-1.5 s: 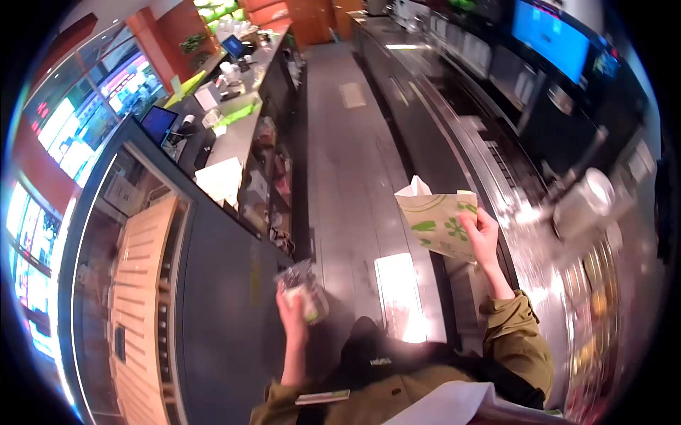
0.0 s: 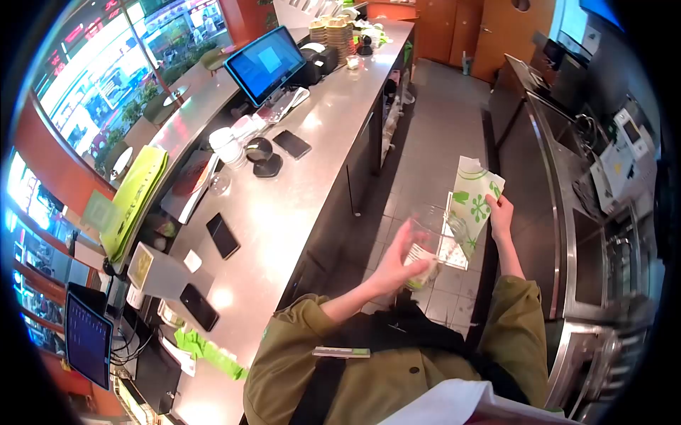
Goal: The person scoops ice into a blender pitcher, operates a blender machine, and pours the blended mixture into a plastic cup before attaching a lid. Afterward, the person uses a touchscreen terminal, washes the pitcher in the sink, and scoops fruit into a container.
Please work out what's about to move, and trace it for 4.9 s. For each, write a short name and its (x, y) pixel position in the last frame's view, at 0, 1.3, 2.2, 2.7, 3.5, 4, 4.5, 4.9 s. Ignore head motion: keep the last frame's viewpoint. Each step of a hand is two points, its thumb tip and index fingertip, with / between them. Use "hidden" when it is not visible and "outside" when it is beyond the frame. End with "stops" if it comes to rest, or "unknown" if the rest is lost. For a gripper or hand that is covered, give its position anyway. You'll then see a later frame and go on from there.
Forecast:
paper bag with green print: (471, 207) (341, 83) stops
clear plastic cup: (431, 246) (328, 87) (553, 139) (574, 161) hidden hidden (573, 159) (573, 159)
clear blender pitcher: hidden hidden hidden (614, 95) (624, 99) (605, 77) (567, 81) (573, 97)
left hand: (425, 263)/(411, 215) (334, 89)/(313, 97) (536, 104)/(540, 104) (601, 95)/(603, 94) (629, 83)/(632, 79) (628, 80)/(631, 79) (587, 108)/(591, 110) (581, 102)/(585, 107)
right hand: (488, 196)/(485, 194) (291, 74)/(292, 71) (546, 137)/(558, 145) (566, 156)/(573, 169) (631, 114)/(635, 117) (612, 89)/(613, 92) (562, 99)/(561, 100) (559, 107)/(560, 109)

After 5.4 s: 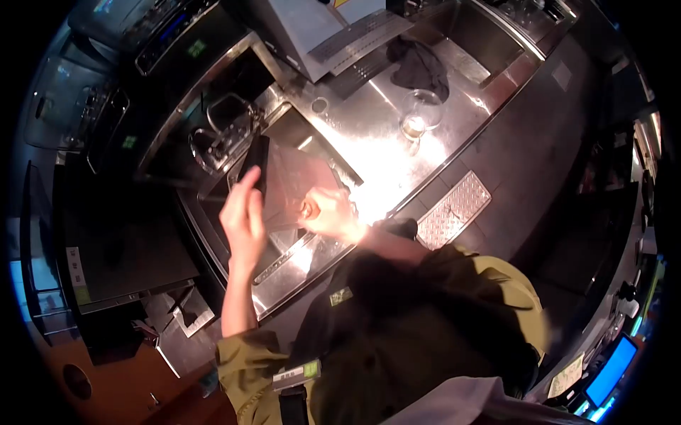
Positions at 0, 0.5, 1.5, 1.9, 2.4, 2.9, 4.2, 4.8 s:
clear plastic cup: (419, 114) (419, 114) (418, 113) (374, 108) (299, 194) (300, 192) (313, 184) (316, 183)
clear blender pitcher: (298, 189) (455, 179) (543, 141) (483, 114) (278, 174) (261, 178) (273, 170) (278, 174)
black square pitcher lid: (259, 165) (279, 203) hidden hidden (301, 229) stops
left hand: (234, 188)/(234, 171) (264, 211)/(263, 208) (429, 135)/(389, 99) (387, 128)/(335, 97) (302, 200)/(270, 182) (304, 196)/(272, 179) (314, 184)/(285, 171) (311, 186)/(286, 173)
right hand: (304, 214)/(315, 207) (457, 233)/(464, 233) (538, 192)/(538, 199) (505, 159)/(513, 164) (317, 160)/(312, 148) (282, 163)/(277, 154) (285, 158)/(279, 149) (285, 163)/(280, 155)

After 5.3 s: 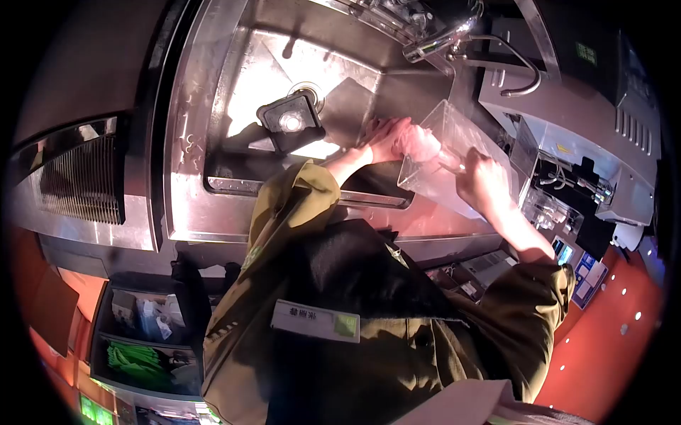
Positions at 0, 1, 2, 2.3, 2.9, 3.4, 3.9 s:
clear plastic cup: (387, 139) (412, 147) (436, 172) (447, 170) (437, 177) (263, 203) (235, 254)
clear blender pitcher: (452, 161) (488, 190) (530, 254) (539, 261) (524, 223) (405, 154) (316, 62)
left hand: (407, 155)/(407, 118) (419, 165)/(416, 120) (446, 194)/(440, 137) (461, 197)/(454, 140) (435, 213)/(442, 136) (303, 232)/(233, 171) (261, 244)/(201, 275)
right hand: (469, 172)/(473, 164) (523, 205)/(526, 197) (547, 281)/(552, 273) (551, 290)/(557, 287) (549, 273)/(560, 258) (453, 129)/(440, 146) (347, 92)/(336, 83)

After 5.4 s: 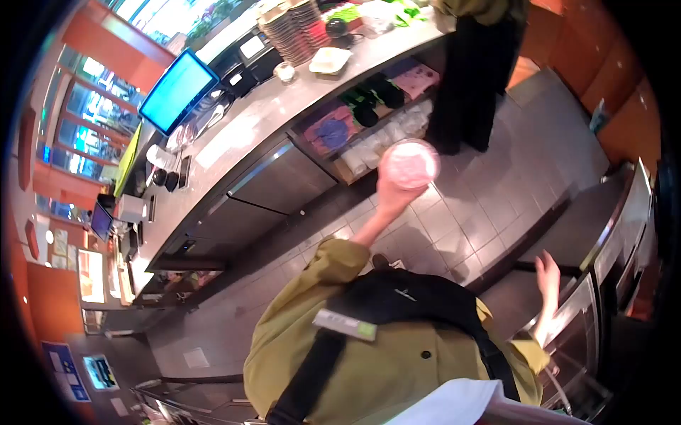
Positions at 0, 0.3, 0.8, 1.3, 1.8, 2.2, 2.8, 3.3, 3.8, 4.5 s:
clear plastic cup: (410, 166) (282, 143) (287, 75) (292, 21) (303, 18) (287, 66) (293, 76) (274, 90) stops
black round barcode scanner: (337, 29) (337, 29) (337, 29) (340, 23) (356, 31) stops
round translucent paper sheet: hidden hidden hidden hidden hidden hidden outside (330, 11) (267, 82) (273, 84)
left hand: (428, 186)/(393, 148) (302, 150)/(270, 136) (299, 76)/(274, 74) (303, 20)/(282, 23) (316, 17)/(290, 22) (299, 68)/(274, 69) (305, 80)/(279, 80) (289, 86)/(265, 103) (260, 96)/(265, 96) (266, 96)/(268, 96)
right hand: (538, 264)/(542, 255) (398, 168)/(399, 158) (344, 42)/(346, 29) (338, 24)/(337, 5) (354, 27)/(351, 9) outside outside (334, 10)/(337, 13) (258, 74)/(258, 76) outside

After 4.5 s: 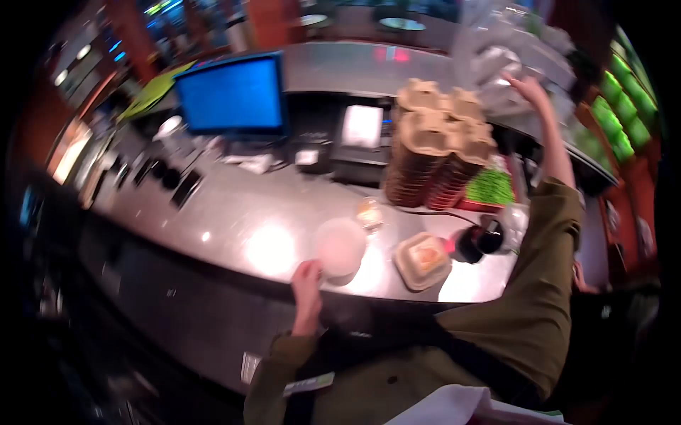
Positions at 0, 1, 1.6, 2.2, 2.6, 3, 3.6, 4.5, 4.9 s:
clear plastic cup: (339, 260) (339, 260) (339, 260) (335, 250) (331, 246) (332, 245) (335, 243) (363, 237) (395, 265)
clear plastic cup lid: hidden (504, 66) (331, 246) (330, 241) (327, 238) (325, 238) (328, 236) (366, 234) (404, 262)
beige clamshell food box: (422, 260) (422, 260) (422, 260) (422, 260) (422, 260) (422, 260) (422, 260) (433, 249) (423, 221)
left hand: (317, 262)/(320, 261) (318, 258)/(318, 261) (321, 256)/(324, 258) (323, 253)/(328, 252) (319, 248)/(320, 243) (321, 240)/(322, 225) (325, 261)/(316, 239) (382, 254)/(338, 226) (407, 280)/(380, 249)
right hand: (506, 74)/(520, 88) (505, 75)/(547, 69) (352, 261)/(330, 214) (341, 260)/(324, 222) (340, 259)/(322, 222) (337, 254)/(315, 222) (330, 260)/(343, 214) (438, 256)/(464, 251) (436, 234)/(461, 226)

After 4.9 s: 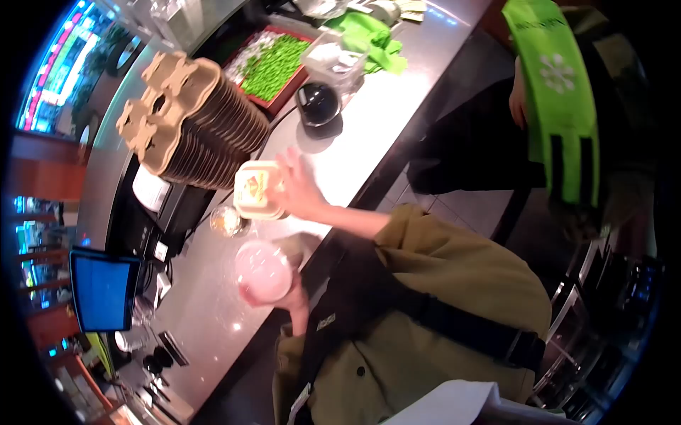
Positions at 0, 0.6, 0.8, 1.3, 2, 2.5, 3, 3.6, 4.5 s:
clear plastic cup: (266, 272) (312, 158) (310, 153) (304, 129) (303, 127) (305, 134) stops
black round barcode scanner: (318, 103) (311, 90) (315, 94) (344, 100) (345, 98) (349, 105) stops
clear plastic cup lid: (263, 270) (311, 152) (311, 146) (297, 124) (294, 123) (296, 129) stops
white paper receipt: (150, 189) (150, 189) (150, 189) (150, 189) (150, 189) (150, 189) (146, 189) (157, 316) (149, 380)
left hand: (294, 262)/(240, 283) (338, 162)/(285, 161) (338, 159)/(281, 156) (320, 131)/(282, 131) (319, 131)/(281, 132) (197, 227)/(206, 214) (145, 208)/(147, 208) (165, 337)/(165, 338) (156, 379)/(157, 379)
right hand: (274, 192)/(284, 155) (316, 114)/(311, 77) (319, 116)/(318, 83) (350, 123)/(349, 88) (343, 123)/(356, 89) (372, 155)/(392, 137) (307, 221)/(317, 206) (268, 254)/(261, 243) (230, 288)/(223, 285)

